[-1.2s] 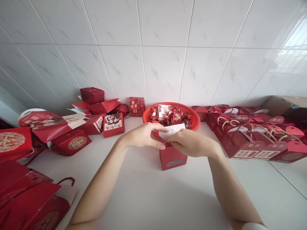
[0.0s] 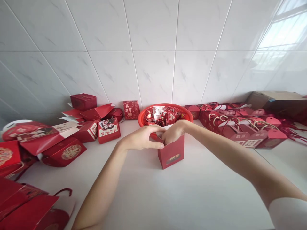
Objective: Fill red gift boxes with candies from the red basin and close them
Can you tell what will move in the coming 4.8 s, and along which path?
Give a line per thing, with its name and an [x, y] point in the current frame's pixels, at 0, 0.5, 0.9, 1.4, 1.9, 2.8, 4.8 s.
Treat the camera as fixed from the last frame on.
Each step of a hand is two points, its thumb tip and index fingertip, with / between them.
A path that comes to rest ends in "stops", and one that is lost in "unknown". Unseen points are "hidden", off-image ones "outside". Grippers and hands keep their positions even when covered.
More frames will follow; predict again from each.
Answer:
red gift box with window: [172, 153] [171, 156] [173, 156] [173, 154] [175, 151] [174, 150] [298, 128]
left hand: [164, 148]/[171, 133] [165, 149]/[172, 132] [166, 150]/[174, 133] [163, 144]/[173, 134] [164, 136]/[175, 133] [168, 139]/[174, 131] [168, 132]/[169, 133]

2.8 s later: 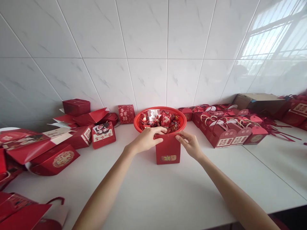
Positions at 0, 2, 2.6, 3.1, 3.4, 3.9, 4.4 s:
red gift box with window: [168, 149] [273, 123] hidden hidden hidden hidden hidden
red gift box with rope handles: [51, 220] [51, 220] [51, 220] [51, 220] outside [77, 223] [120, 194]
left hand: [163, 139]/[168, 132] [162, 133]/[164, 134] [139, 135]/[141, 132] [65, 197]/[54, 195] [55, 199]/[60, 199] unknown
right hand: [176, 135]/[173, 137] [271, 112]/[280, 116] outside outside outside outside [162, 192]/[160, 195]

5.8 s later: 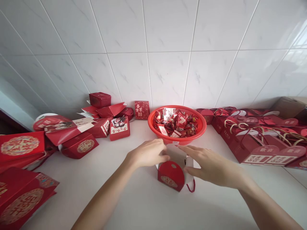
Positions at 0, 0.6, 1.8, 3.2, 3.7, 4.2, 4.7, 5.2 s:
red gift box with rope handles: [172, 172] [174, 174] [176, 165] [173, 166] stops
right hand: [185, 166]/[175, 152] [191, 173]/[182, 162] [191, 161]/[184, 147] [179, 139]/[179, 134] [181, 130]/[181, 132] [177, 136]/[181, 134] [183, 138]/[182, 138] [182, 130]/[181, 131]

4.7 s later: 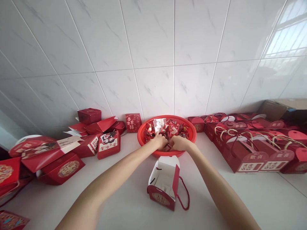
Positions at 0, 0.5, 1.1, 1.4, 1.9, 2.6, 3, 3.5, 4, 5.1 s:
handful of wrapped candies: [169, 144] [169, 142] [176, 130] [176, 134] [177, 130] [176, 130] [177, 130] [174, 132] stops
left hand: [165, 148]/[164, 150] [166, 148]/[163, 147] [163, 130]/[164, 133] [172, 151]/[179, 152] [173, 151]/[179, 148] [173, 150]/[177, 151] [169, 141]/[175, 136] [170, 133]/[170, 125] [170, 130]/[168, 130] [173, 134]/[171, 134]
right hand: [175, 150]/[174, 150] [174, 141]/[173, 142] [178, 126]/[179, 127] [177, 127]/[179, 125] [176, 128]/[178, 127] [175, 128]/[177, 128] [177, 127]/[177, 127] [171, 131]/[172, 131] [174, 128]/[178, 128] [171, 132]/[175, 129]

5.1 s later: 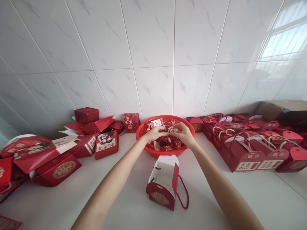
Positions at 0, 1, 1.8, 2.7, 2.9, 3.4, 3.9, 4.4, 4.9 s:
handful of wrapped candies: [173, 131] [179, 130] hidden [181, 128] [180, 128] [184, 126] stops
left hand: [172, 134]/[171, 134] [166, 140]/[169, 140] [175, 141]/[175, 141] [176, 123]/[171, 122] [175, 121]/[172, 123] [169, 143]/[170, 144] [168, 143]/[175, 138] [170, 146]/[176, 145] [173, 131]/[166, 135]
right hand: [170, 132]/[174, 129] [176, 127]/[180, 129] unknown

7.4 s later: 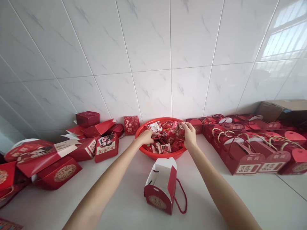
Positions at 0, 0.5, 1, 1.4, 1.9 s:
left hand: [151, 143]/[157, 138] [154, 134]/[157, 139] [160, 151]/[165, 144] [164, 143]/[169, 136] [160, 132]/[163, 127]

